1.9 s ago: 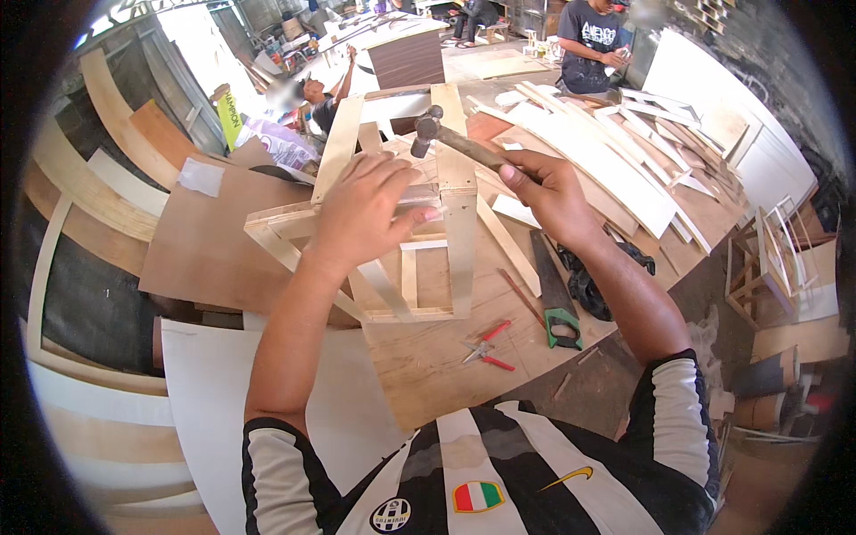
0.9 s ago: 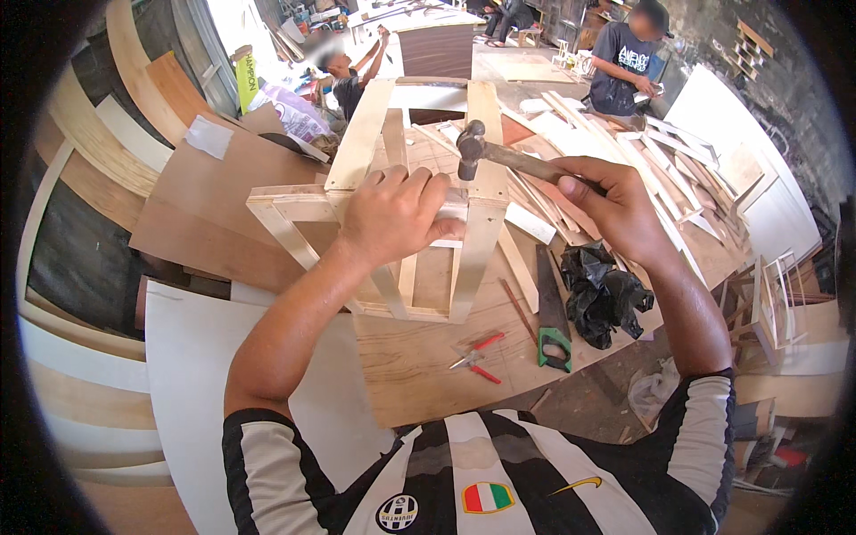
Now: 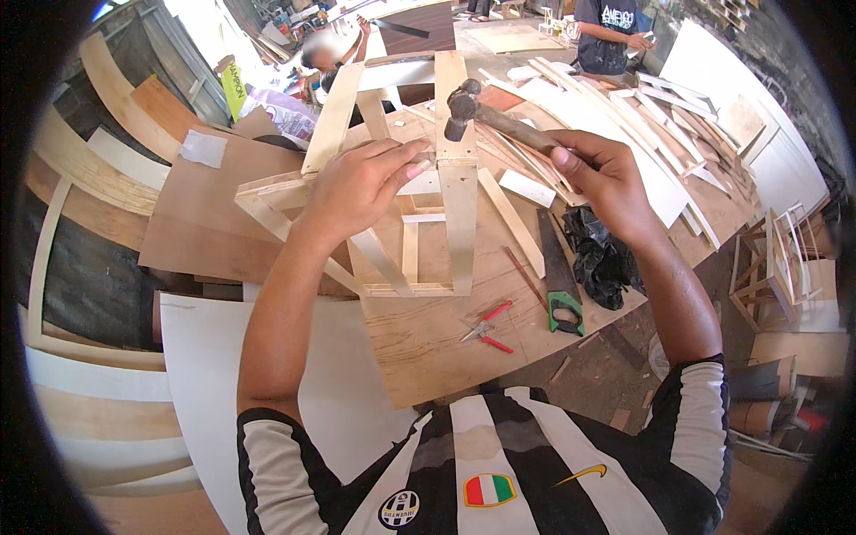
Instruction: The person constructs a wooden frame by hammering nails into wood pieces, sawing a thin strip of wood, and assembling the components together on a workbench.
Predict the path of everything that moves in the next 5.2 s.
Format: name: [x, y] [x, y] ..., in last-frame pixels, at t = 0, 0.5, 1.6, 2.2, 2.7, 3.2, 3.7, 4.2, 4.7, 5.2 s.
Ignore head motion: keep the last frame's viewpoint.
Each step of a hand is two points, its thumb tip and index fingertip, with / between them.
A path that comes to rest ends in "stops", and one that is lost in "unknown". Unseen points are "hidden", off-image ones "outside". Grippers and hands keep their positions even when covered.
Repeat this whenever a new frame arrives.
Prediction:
ball-peen hammer with wooden handle: [508, 127] [504, 134] [482, 126] [477, 112] [480, 110] [477, 97] [483, 80] [495, 68] [495, 73] [483, 103]
right hand: [551, 150]/[544, 142] [547, 159]/[539, 150] [530, 137]/[529, 125] [534, 123]/[531, 109] [532, 126]/[531, 111] [534, 123]/[528, 110] [541, 115]/[535, 97] [543, 114]/[538, 95] [538, 130]/[532, 109] [538, 149]/[532, 126]

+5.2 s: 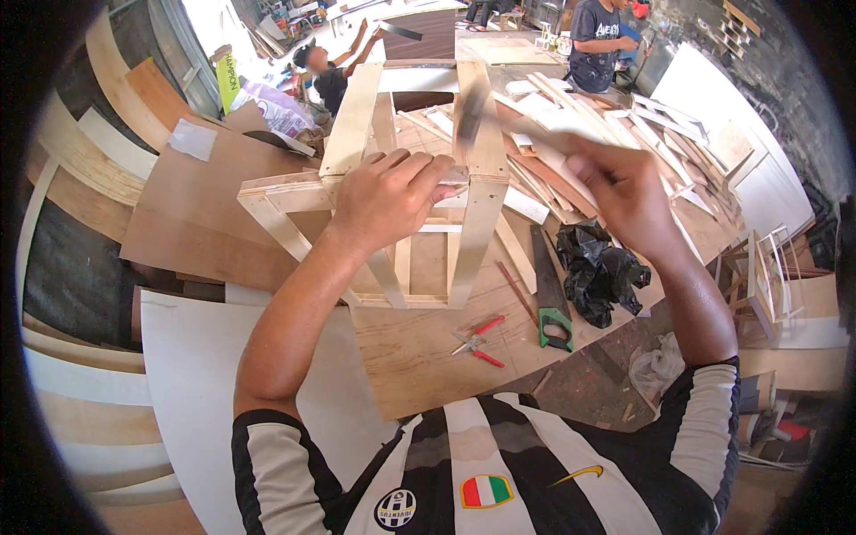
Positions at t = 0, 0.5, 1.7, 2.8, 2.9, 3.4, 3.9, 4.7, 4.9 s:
ball-peen hammer with wooden handle: [522, 127] [519, 161] [550, 138] [510, 293] [508, 296] [513, 303] stops
left hand: [441, 192]/[443, 166] [441, 192]/[443, 168] [441, 198]/[443, 166] [342, 187]/[354, 165] [334, 188]/[346, 166] [322, 186]/[326, 165] [321, 193]/[317, 175] [341, 197]/[343, 173] [345, 204]/[348, 174]
right hand: [563, 177]/[557, 152] [571, 166]/[563, 140] [575, 176]/[567, 160] [508, 303]/[508, 304] [507, 304]/[508, 306] [572, 290]/[574, 284] [578, 290]/[579, 293] [584, 296]/[587, 295] [582, 298]/[583, 299]

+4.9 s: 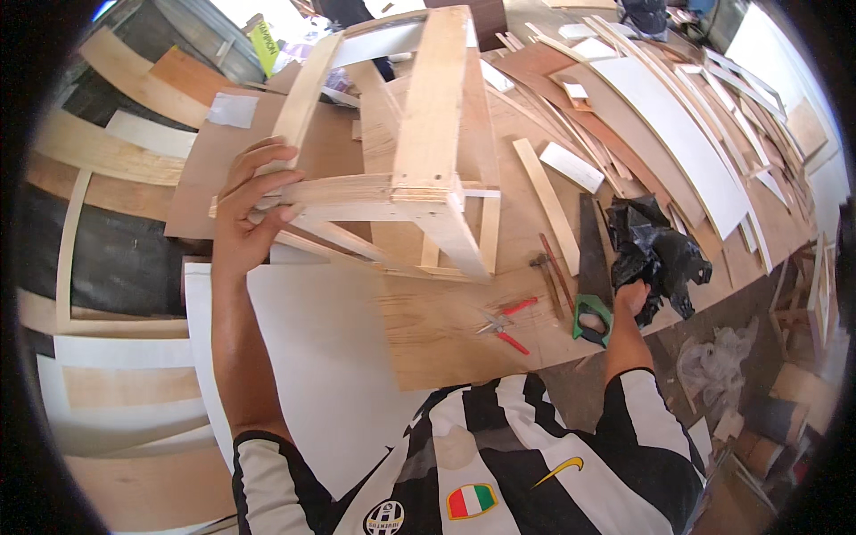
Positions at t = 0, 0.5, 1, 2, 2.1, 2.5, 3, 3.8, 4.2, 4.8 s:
wooden frame assembly: [377, 181] [370, 186] [364, 187] [328, 208] [324, 208] [318, 210] [321, 206] [320, 205] [323, 207] [340, 198]
small metal nail: hidden hidden hidden hidden [346, 151] [316, 158] [320, 153] hidden hidden hidden
left hand: [295, 212]/[297, 178] [303, 216]/[303, 178] [307, 213]/[305, 176] [321, 194]/[320, 158] [322, 193]/[323, 157] [325, 195]/[324, 160] [326, 187]/[323, 154] [328, 189]/[328, 167] [326, 188]/[326, 159] [317, 184]/[318, 153]
right hand: [633, 282]/[635, 282] [629, 278]/[629, 278] [636, 273]/[640, 275] [450, 137]/[454, 116] [362, 155]/[353, 140] [335, 157]/[324, 152] [333, 161]/[337, 154] [353, 166]/[342, 153] [333, 175]/[327, 153] [506, 201]/[514, 197]

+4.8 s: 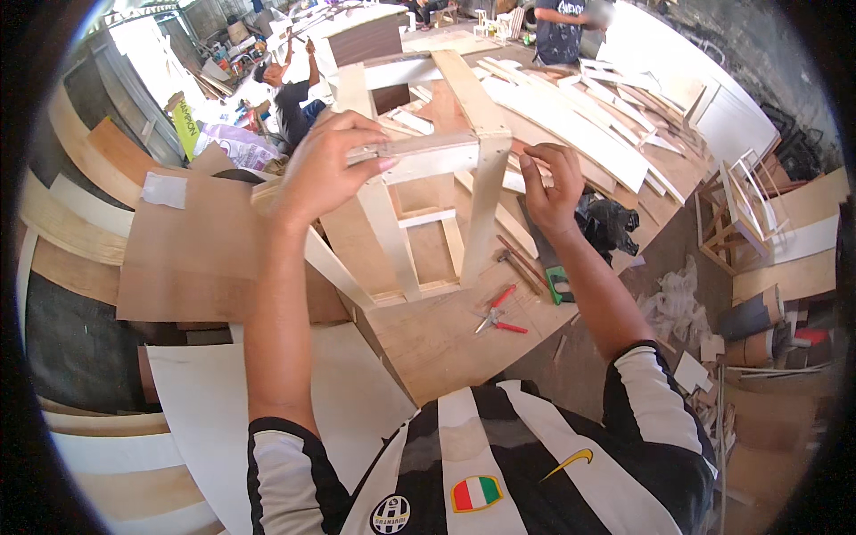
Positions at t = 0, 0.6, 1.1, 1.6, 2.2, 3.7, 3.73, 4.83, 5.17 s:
ball-peen hammer with wooden handle: [520, 272] [517, 269] [536, 236] [492, 100] [439, 120] [453, 103] [440, 126] [464, 92] [451, 115]
wooden frame assembly: [401, 174] [414, 169] [403, 171] [387, 175] [381, 177] stops
left hand: [382, 163]/[379, 140] [373, 169]/[375, 147] [384, 172]/[379, 151] [392, 167]/[391, 144] [393, 164]/[396, 142] [399, 168]/[399, 148] [399, 169]/[399, 147] [393, 170]/[396, 144] [392, 170]/[395, 144]
right hand: [520, 159]/[526, 153] [518, 281]/[526, 271] [536, 245]/[542, 249] [536, 138]/[535, 114] [486, 152]/[485, 132] [500, 149]/[497, 125] [497, 155]/[494, 132] [509, 143]/[509, 120] [503, 160]/[498, 130]

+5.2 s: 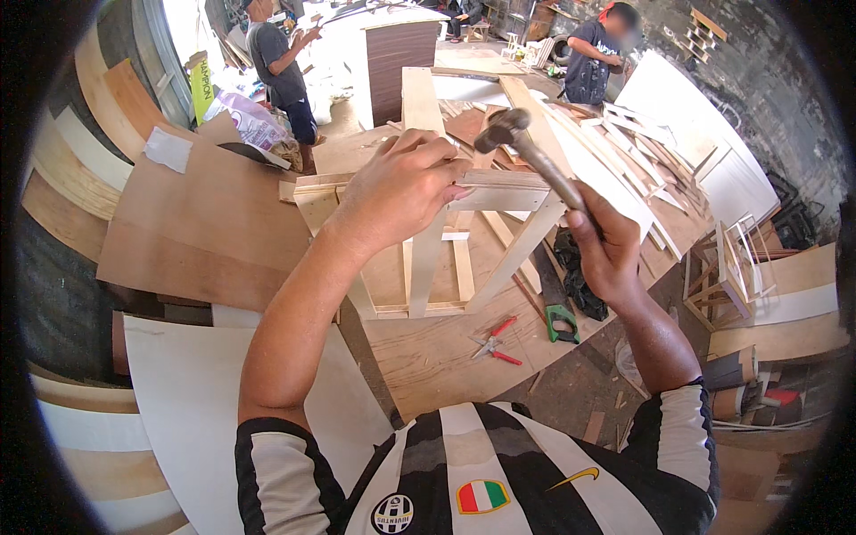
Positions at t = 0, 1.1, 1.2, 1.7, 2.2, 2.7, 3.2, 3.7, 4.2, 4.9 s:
ball-peen hammer with wooden handle: [539, 159] [516, 178] [546, 153] [547, 159] [547, 155] [526, 169] [512, 179] [514, 173] [580, 178] [622, 180]
wooden frame assembly: [436, 197] [437, 195] [436, 195] [436, 196] [435, 195] [435, 195] [434, 198] [436, 198] [444, 198] [457, 195]
right hand: [571, 213]/[569, 181] [559, 218]/[556, 184] [572, 212]/[572, 179] [565, 219]/[567, 185] [566, 217]/[567, 186] [563, 217]/[559, 188] [555, 216]/[553, 190] [559, 205]/[554, 183] [612, 217]/[610, 200] [630, 221]/[619, 215]

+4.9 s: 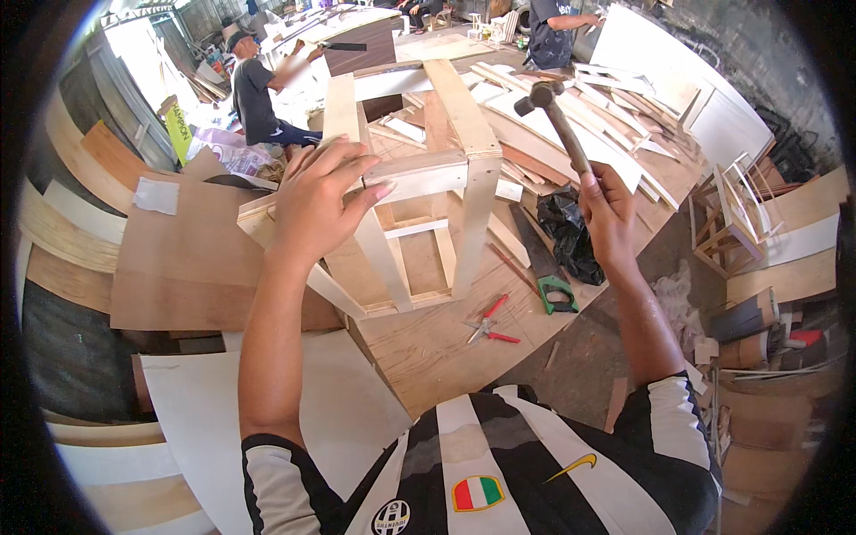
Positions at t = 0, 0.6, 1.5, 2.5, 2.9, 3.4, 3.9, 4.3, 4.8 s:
ball-peen hammer with wooden handle: [564, 132] [526, 241] [538, 270] [549, 267] stops
wooden frame assembly: [385, 187] [404, 187] [425, 182] [378, 200] [375, 197] [396, 164] [421, 206] [429, 249] [407, 269]
left hand: [378, 190]/[373, 163] [454, 206]/[455, 141] [454, 192]/[420, 165] [256, 254]/[237, 251] [244, 235]/[272, 226] [238, 166]/[269, 169] [272, 189]/[300, 192] [358, 247]/[351, 247] [368, 334]/[365, 335]
right hand: [583, 175]/[573, 171] [531, 249]/[531, 229] [542, 279]/[548, 272] [495, 120]/[466, 129] [472, 106]/[462, 116] [508, 134]/[497, 127] [493, 263]/[489, 236] [514, 325]/[505, 311] [503, 256]/[487, 266]

